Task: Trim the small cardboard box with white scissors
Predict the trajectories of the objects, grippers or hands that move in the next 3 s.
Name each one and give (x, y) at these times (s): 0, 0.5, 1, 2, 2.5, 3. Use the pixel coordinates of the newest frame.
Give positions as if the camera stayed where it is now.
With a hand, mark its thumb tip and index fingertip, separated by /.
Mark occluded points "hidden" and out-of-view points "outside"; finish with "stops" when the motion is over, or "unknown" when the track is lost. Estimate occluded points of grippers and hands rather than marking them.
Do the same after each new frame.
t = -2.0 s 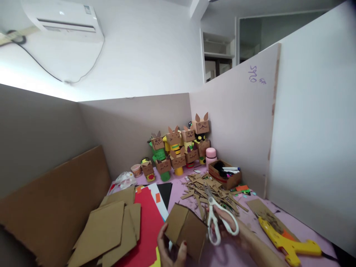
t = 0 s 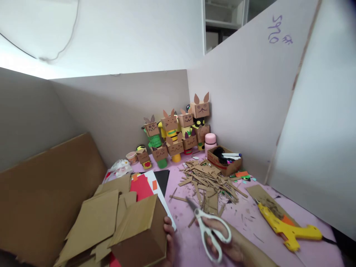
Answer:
small cardboard box: (142, 233) (143, 232) (145, 231) (147, 229) (149, 227) (161, 222)
white scissors: (203, 220) (200, 203) (191, 213) (213, 228) (224, 241) (232, 222)
right hand: (203, 220)/(198, 231) (194, 196)/(187, 205) (188, 200)/(183, 212) (214, 226)/(210, 233) (227, 230)/(224, 241) (232, 228)/(226, 229)

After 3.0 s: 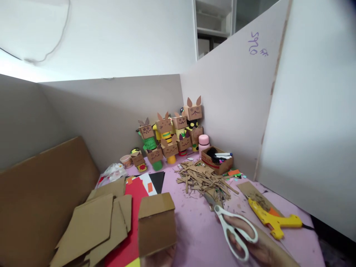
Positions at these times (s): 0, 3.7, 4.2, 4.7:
small cardboard box: (157, 224) (163, 224) (165, 223) (170, 223)
white scissors: (224, 218) (209, 236) stops

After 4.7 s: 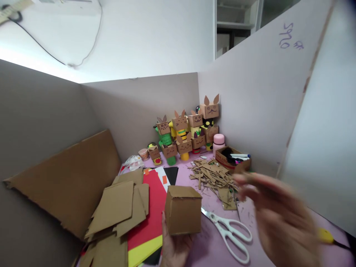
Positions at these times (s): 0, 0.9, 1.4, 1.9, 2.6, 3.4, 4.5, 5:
small cardboard box: (183, 211) (188, 209) (186, 211) (187, 212) (188, 213) (185, 208) (174, 206) (190, 206)
white scissors: (221, 224) (221, 224) (221, 224) (221, 224) (221, 224) (221, 224) (220, 196) (221, 197)
left hand: (166, 214)/(175, 208) (175, 215)/(177, 204) (169, 214)/(181, 205) unknown
right hand: (228, 201)/(229, 174) (208, 197)/(202, 187) unknown

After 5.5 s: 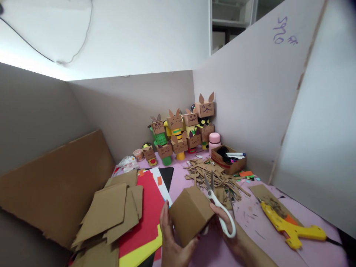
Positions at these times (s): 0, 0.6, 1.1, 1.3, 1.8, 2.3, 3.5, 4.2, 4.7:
small cardboard box: (191, 214) (190, 212) (187, 221) (187, 222) (178, 224) (163, 214) stops
white scissors: (216, 202) (217, 202) (215, 205) (214, 206) (212, 207) (193, 234) stops
left hand: (188, 236)/(167, 207) (186, 238)/(163, 208) (167, 214)/(172, 202) (167, 215)/(171, 201) (169, 219)/(179, 212) (145, 218)/(155, 209) (142, 225)/(149, 211) (142, 226)/(149, 212) (140, 225)/(152, 210)
right hand: (212, 203)/(205, 205) (215, 205)/(210, 207) (208, 215)/(203, 197) (207, 216)/(203, 195) (209, 217)/(202, 200) (196, 258)/(188, 227) (202, 255)/(189, 228) (204, 254)/(191, 228) (205, 251)/(190, 225)

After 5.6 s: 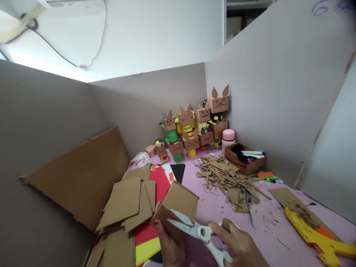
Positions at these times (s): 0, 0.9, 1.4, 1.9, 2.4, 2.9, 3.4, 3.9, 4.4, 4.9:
small cardboard box: (176, 211) (176, 212) (176, 211) (178, 213) (177, 211) (174, 209) (171, 207) (162, 206) (171, 210) (176, 213)
white scissors: (207, 237) (207, 237) (206, 235) (208, 238) (208, 232) (206, 229) (220, 214) (207, 239) (218, 224) (217, 226)
left hand: (157, 219)/(162, 205) (158, 220)/(165, 207) (156, 219)/(162, 206) (160, 221)/(170, 210) (161, 218)/(167, 206) unknown
right hand: (228, 254)/(207, 226) (224, 249)/(208, 227) (225, 249)/(207, 222) (223, 244)/(209, 227) (224, 245)/(207, 220) (227, 247)/(205, 218) (228, 220)/(209, 219) (220, 253)/(204, 250) (213, 238)/(210, 218) (212, 243)/(208, 221)

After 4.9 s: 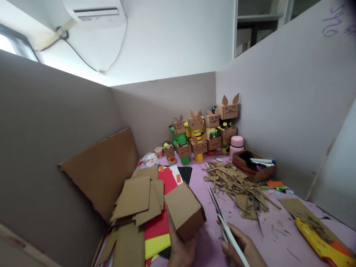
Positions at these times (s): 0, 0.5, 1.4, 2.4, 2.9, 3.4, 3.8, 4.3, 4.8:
small cardboard box: (184, 211) (181, 213) (193, 202) (217, 214) (214, 218) (220, 223) (216, 225) (221, 224) (217, 221)
white scissors: (225, 227) (227, 224) (227, 216) (246, 206) (246, 207) (243, 208) (242, 216) (249, 215) (246, 216)
left hand: (177, 214)/(178, 203) (179, 215)/(190, 207) (184, 208)/(186, 200) unknown
right hand: (220, 242)/(216, 223) (222, 233)/(218, 224) (224, 225)/(219, 215) (237, 214)/(236, 199) (241, 207)/(235, 205) (239, 214)/(232, 201) (240, 232)/(232, 203) (242, 227)/(239, 202) (242, 229)/(239, 205)

